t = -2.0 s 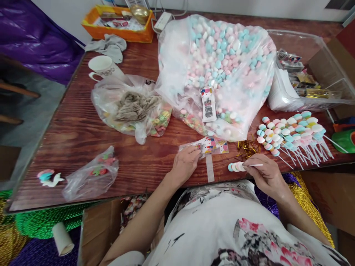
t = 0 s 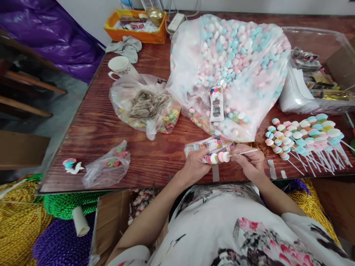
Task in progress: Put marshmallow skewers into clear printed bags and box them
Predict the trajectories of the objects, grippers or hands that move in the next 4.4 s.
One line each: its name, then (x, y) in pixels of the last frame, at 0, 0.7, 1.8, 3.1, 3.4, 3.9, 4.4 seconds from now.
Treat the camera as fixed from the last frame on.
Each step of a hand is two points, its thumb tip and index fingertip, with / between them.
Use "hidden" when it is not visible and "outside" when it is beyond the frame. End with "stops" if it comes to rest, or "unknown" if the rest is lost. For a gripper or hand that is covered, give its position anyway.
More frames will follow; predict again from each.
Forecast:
pastel marshmallow skewer: (220, 157) (220, 163) (218, 170) (216, 173) (212, 182) (206, 185) (213, 170)
clear printed bag: (206, 160) (212, 167) (216, 172) (215, 175) (210, 184) (205, 187) (212, 171)
left hand: (215, 161)/(209, 163) (225, 171)/(220, 169) (232, 178)/(230, 163) (218, 160)/(219, 170) (218, 169)/(218, 178) (216, 173)/(208, 181) (212, 172)/(215, 171)
right hand: (235, 156)/(233, 157) (229, 159)/(228, 161) (227, 162)/(225, 166) (221, 164)/(221, 164) (219, 165)/(219, 168) (220, 170)/(212, 171) (219, 167)/(221, 171)

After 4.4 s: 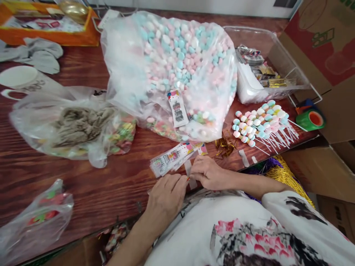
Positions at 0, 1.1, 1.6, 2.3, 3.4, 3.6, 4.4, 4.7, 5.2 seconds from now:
pastel marshmallow skewer: (185, 182) (183, 186) (183, 184) (185, 171) (180, 174) (180, 174) (177, 217) (175, 218) (171, 219)
clear printed bag: (185, 183) (183, 186) (183, 184) (185, 172) (180, 175) (181, 175) (176, 217) (174, 218) (170, 220)
gold twist tie: hidden hidden (220, 145) (184, 169) (180, 173) (181, 172) (195, 211) (193, 217) (189, 218)
left hand: (185, 185)/(188, 182) (186, 183)/(187, 185) (186, 181)/(187, 182) (186, 174)/(190, 174) (181, 177)/(183, 181) (180, 177)/(183, 182) (192, 216)/(193, 214) (191, 225)/(193, 218) (182, 233)/(185, 220)
right hand: (191, 176)/(195, 179) (226, 158)/(224, 159) (224, 158)/(220, 161) (193, 170)/(193, 176) (186, 174)/(188, 179) (186, 176)/(189, 179) (200, 210)/(201, 210) (200, 215)/(198, 220) (196, 213)/(195, 213)

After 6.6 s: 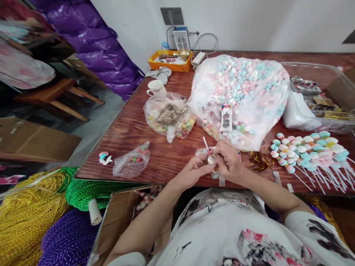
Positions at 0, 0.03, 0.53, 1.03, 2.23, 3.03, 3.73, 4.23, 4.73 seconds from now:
pastel marshmallow skewer: (211, 160) (212, 161) (214, 163) (129, 228) hidden hidden hidden hidden hidden
clear printed bag: (212, 164) (213, 164) (214, 164) (129, 228) hidden hidden hidden hidden hidden
gold twist tie: (210, 153) (211, 152) (216, 161) hidden hidden hidden hidden hidden hidden
pastel marshmallow skewer: hidden hidden hidden hidden (290, 163) (256, 171) (260, 155) (236, 148) (233, 151)
left hand: (215, 163)/(220, 152) (216, 165)/(220, 155) (207, 166)/(214, 160) (145, 211)/(143, 210) (220, 150)/(218, 154) (218, 155)/(218, 157) (216, 153)/(214, 155) (216, 154)/(213, 157) (215, 156)/(213, 159)
right hand: (216, 155)/(217, 160) (216, 155)/(217, 161) (215, 165)/(217, 165) (221, 172)/(221, 174) (301, 165)/(291, 162) (269, 172)/(266, 171) (282, 153)/(286, 154) (253, 145)/(256, 146) (250, 145)/(253, 146)

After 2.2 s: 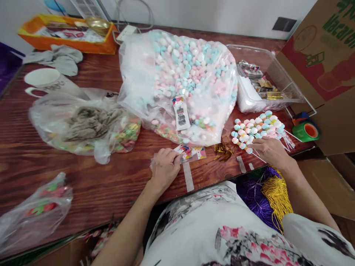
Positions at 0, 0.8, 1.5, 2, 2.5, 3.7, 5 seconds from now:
pastel marshmallow skewer: (247, 148) (219, 169) (218, 154) (193, 151) (191, 155) (187, 163) (190, 174)
clear printed bag: (179, 153) (179, 153) (178, 156) (178, 157) (177, 159) (178, 167) (185, 180)
left hand: (180, 155)/(180, 159) (179, 162)/(180, 163) (176, 160)/(174, 164) (176, 162)/(173, 166) (175, 164)/(173, 169) (178, 168)/(179, 168) (203, 193)/(194, 186)
right hand: (255, 148)/(249, 147) (230, 167)/(226, 167) (236, 146)/(239, 147) (210, 144)/(213, 144) (207, 145)/(210, 145) (203, 157)/(207, 156) (195, 168)/(199, 168)

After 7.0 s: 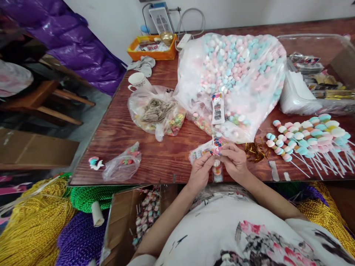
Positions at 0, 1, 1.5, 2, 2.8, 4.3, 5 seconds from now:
pastel marshmallow skewer: (217, 163) (203, 183) (203, 182) (203, 182) (211, 169) (214, 176) (215, 186)
clear printed bag: (217, 164) (201, 185) (202, 184) (202, 182) (211, 169) (213, 177) (214, 186)
gold twist tie: hidden hidden hidden hidden (251, 147) (217, 163) (227, 180)
left hand: (215, 158)/(218, 156) (217, 172)/(213, 180) (211, 167)/(211, 173) (217, 173)/(213, 180) (215, 164)/(216, 166) (220, 167)/(221, 170) (225, 183)/(221, 189)
right hand: (219, 156)/(216, 157) (219, 167)/(216, 171) (220, 161)/(218, 164) (219, 169)/(219, 171) (255, 151)/(253, 151) (225, 169)/(221, 163) (228, 181)/(227, 184)

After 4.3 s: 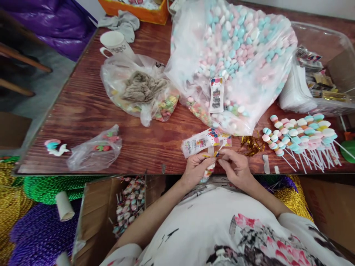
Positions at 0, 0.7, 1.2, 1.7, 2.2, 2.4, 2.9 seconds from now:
pastel marshmallow skewer: (209, 168) (211, 179) (197, 192) (199, 187) (201, 160) (211, 152) (210, 154)
clear printed bag: (209, 170) (210, 179) (195, 192) (197, 187) (199, 160) (210, 154) (210, 159)
gold twist tie: (212, 155) (222, 172) (216, 180) (217, 189) (209, 175) (210, 164) (212, 141)
left hand: (216, 160)/(217, 163) (223, 177)/(217, 183) (215, 201)/(212, 195) (211, 196)/(212, 191) (211, 178)/(214, 173) (220, 179)/(221, 180) (214, 157)/(216, 141)
right hand: (222, 162)/(218, 155) (224, 174)/(223, 177) (222, 193)/(218, 194) (215, 184)/(215, 187) (217, 174)/(214, 177) (216, 155)/(218, 162) (217, 147)/(219, 153)

